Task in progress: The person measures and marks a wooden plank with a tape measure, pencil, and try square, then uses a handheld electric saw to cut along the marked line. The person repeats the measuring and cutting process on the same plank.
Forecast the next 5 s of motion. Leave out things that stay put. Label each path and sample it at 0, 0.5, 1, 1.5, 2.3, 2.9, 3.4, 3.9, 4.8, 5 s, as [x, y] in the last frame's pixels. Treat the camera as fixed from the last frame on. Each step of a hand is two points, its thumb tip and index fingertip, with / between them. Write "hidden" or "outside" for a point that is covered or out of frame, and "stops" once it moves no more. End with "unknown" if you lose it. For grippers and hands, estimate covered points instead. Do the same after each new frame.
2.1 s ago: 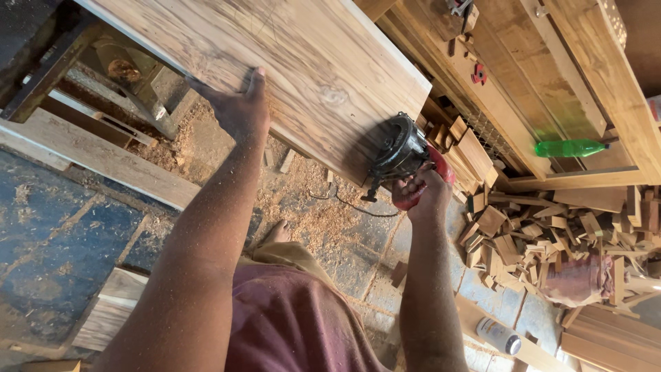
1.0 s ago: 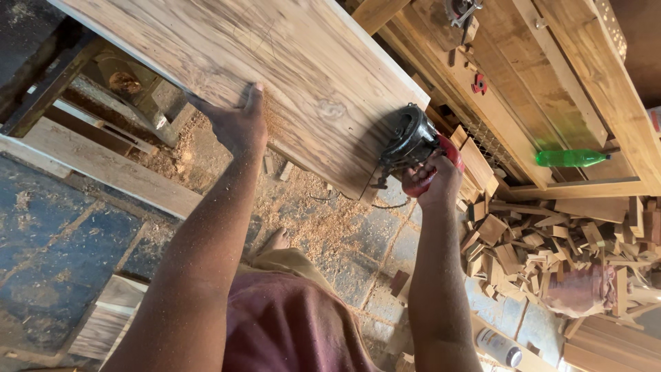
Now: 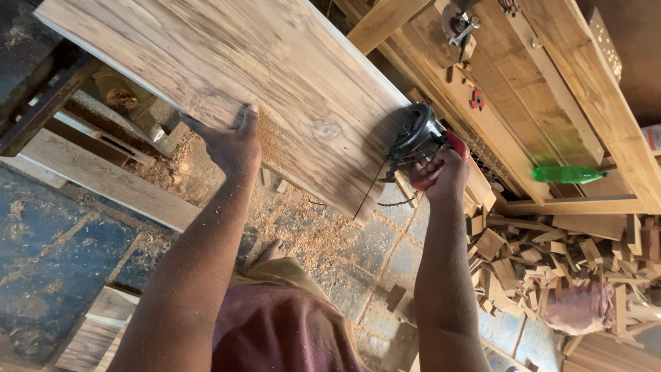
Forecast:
red handheld circular saw: [423, 145] [433, 128] [480, 171] [478, 331] [464, 178] [447, 130] [454, 118] [481, 270] [499, 180] [415, 115]
wide wooden board with dark grain: [251, 91] [248, 91] [248, 87] [264, 96] [253, 71] [246, 74] [246, 79] [255, 74] [167, 107] [150, 123]
left hand: [251, 108]/[178, 112] [252, 108]/[178, 114] [248, 106]/[178, 116] [266, 130]/[215, 142] [250, 111]/[197, 128] [256, 114]/[204, 131] [255, 114]/[202, 128] [263, 124]/[221, 138] [198, 285]/[188, 274] [111, 292]/[116, 272]
right hand: [442, 152]/[444, 147] [449, 136]/[451, 133] [489, 178]/[483, 167] [486, 324]/[476, 312] [461, 186]/[463, 161] [447, 144]/[448, 121] [457, 125]/[459, 118] [513, 261]/[513, 271] [502, 168]/[501, 169] [433, 95]/[437, 95]

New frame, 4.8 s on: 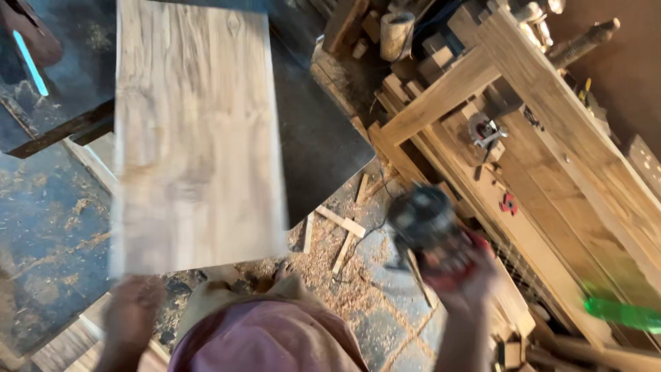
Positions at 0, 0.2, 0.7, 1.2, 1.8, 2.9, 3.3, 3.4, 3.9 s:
red handheld circular saw: [432, 236] [371, 168] [326, 124] stops
wide wooden board with dark grain: [196, 136] [180, 145] [185, 142] [184, 111] [132, 20] outside outside outside outside
left hand: [160, 288]/[157, 276] [89, 266]/[103, 252] [59, 262]/[93, 259] [114, 235]/[137, 240] [66, 235]/[84, 236] [97, 2]/[142, 37] outside outside outside
right hand: [468, 243]/[465, 244] [409, 165]/[410, 164] [376, 163]/[375, 159] [237, 253]/[251, 243] [245, 134]/[284, 108] [248, 46]/[260, 49] outside/[179, 2] [150, 5]/[173, 3] outside

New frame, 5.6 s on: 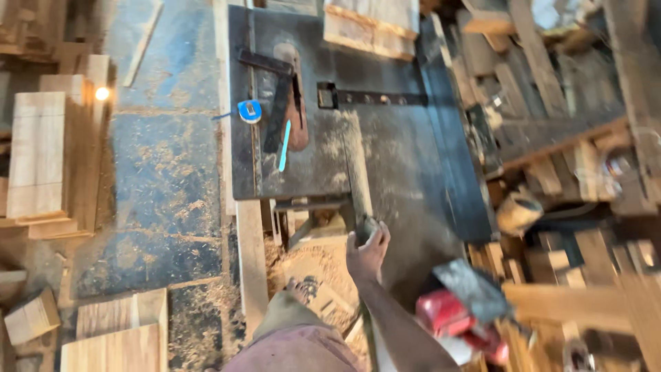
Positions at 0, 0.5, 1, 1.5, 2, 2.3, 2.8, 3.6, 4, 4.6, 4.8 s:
long wide striped wooden board: [112, 351] [112, 351] [112, 351] [112, 351] [112, 351] [112, 351] [112, 351] outside outside outside outside
right hand: [353, 233]/[379, 220] [298, 359]/[303, 345] outside/[320, 369] outside outside outside outside outside outside outside outside

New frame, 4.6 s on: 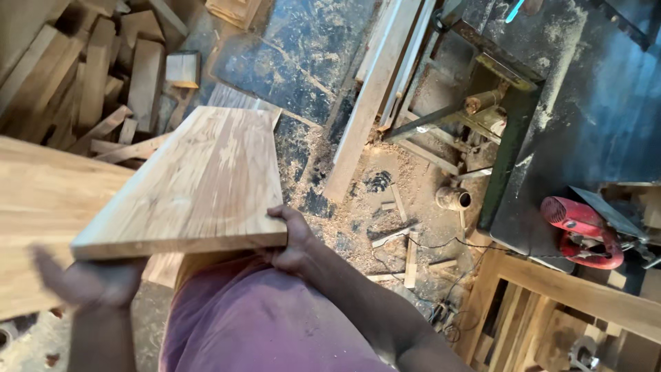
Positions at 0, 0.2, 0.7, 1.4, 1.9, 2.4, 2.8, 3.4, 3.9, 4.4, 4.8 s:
long wide striped wooden board: [201, 184] [202, 162] [242, 101] [287, 142] [309, 163] [432, 113] [472, 168] [504, 127] [483, 137] [496, 128] [527, 104]
light blue pencil: [514, 10] [514, 10] [514, 10] [514, 10] [514, 10] [514, 10] [514, 10] [514, 10] outside [542, 52] [542, 66]
left hand: [42, 252]/[108, 203] [21, 197]/[122, 187] [195, 98]/[205, 120] [252, 98]/[264, 111] [286, 125]/[284, 137] [430, 146]/[429, 133] [486, 163]/[475, 157] [476, 103]/[468, 97] [524, 13]/[505, 5] [537, 44]/[541, 39] [531, 53]/[537, 46]
right hand: [272, 212]/[257, 223] [277, 187]/[261, 197] [331, 149]/[285, 145] [333, 191]/[316, 191] [373, 303]/[356, 297] [378, 345]/[367, 335] [398, 360]/[391, 353] [414, 286]/[407, 284] [415, 276]/[406, 275] [424, 266]/[423, 279] [431, 259]/[426, 272]

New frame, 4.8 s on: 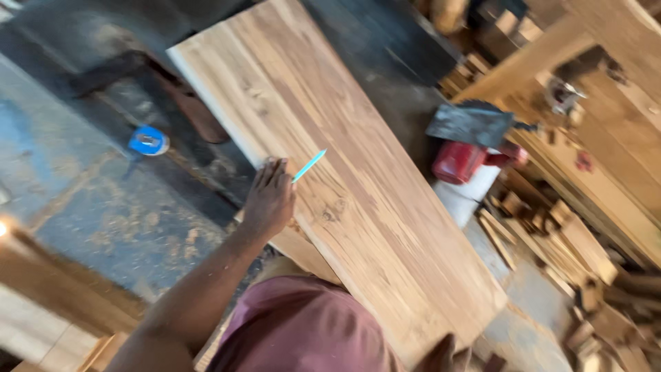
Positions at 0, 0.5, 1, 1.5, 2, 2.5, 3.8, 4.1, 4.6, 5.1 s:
long wide striped wooden board: [341, 181] [325, 150] [351, 211] [351, 211] [351, 211] hidden hidden hidden hidden hidden
light blue pencil: [309, 165] [182, 112] [183, 227] [236, 302] [22, 249] [176, 193] [247, 233] [237, 229] [232, 228] [253, 248]
blue tape measure: [149, 142] [144, 142] [215, 235] [252, 348] [313, 338] [323, 281] [256, 239] [248, 233] [244, 233] [261, 246]
long narrow wooden plank: [302, 253] [302, 253] [302, 253] [302, 253] [302, 253] [302, 253] [264, 201] [269, 206] [272, 204] [232, 195]
left hand: [294, 185]/[288, 171] [178, 136]/[167, 126] [221, 244]/[210, 243] [252, 336]/[250, 332] [72, 236]/[71, 237] [192, 188]/[194, 187] [252, 245]/[252, 246] [244, 239]/[239, 242] [241, 238]/[234, 241] [253, 250]/[253, 249]
right hand: [457, 329]/[465, 326] [426, 290]/[453, 297] [328, 345]/[325, 329] [231, 353]/[232, 328] [314, 340]/[315, 338] [322, 282]/[325, 279] [321, 270]/[329, 257] [308, 267]/[328, 246] [320, 270]/[331, 266] [263, 273]/[266, 256]

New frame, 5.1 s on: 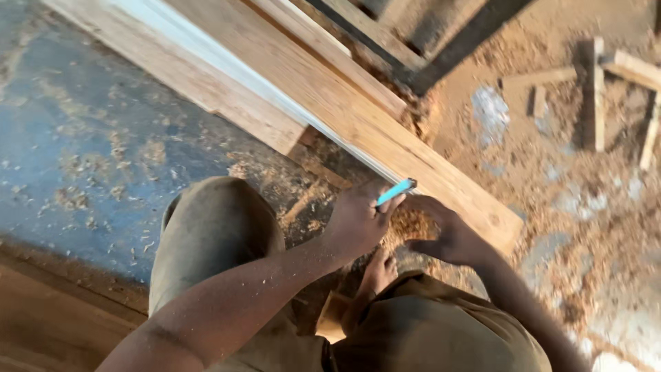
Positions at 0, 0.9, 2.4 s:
light blue pencil: [393, 192] [219, 46] [222, 45]
blue tape measure: [409, 186] [263, 73] [256, 62]
left hand: [398, 199]/[395, 196] [256, 57]/[254, 68] [257, 55]/[251, 72]
right hand: [411, 247]/[407, 207] [453, 206]/[460, 205] [405, 170]/[415, 174]

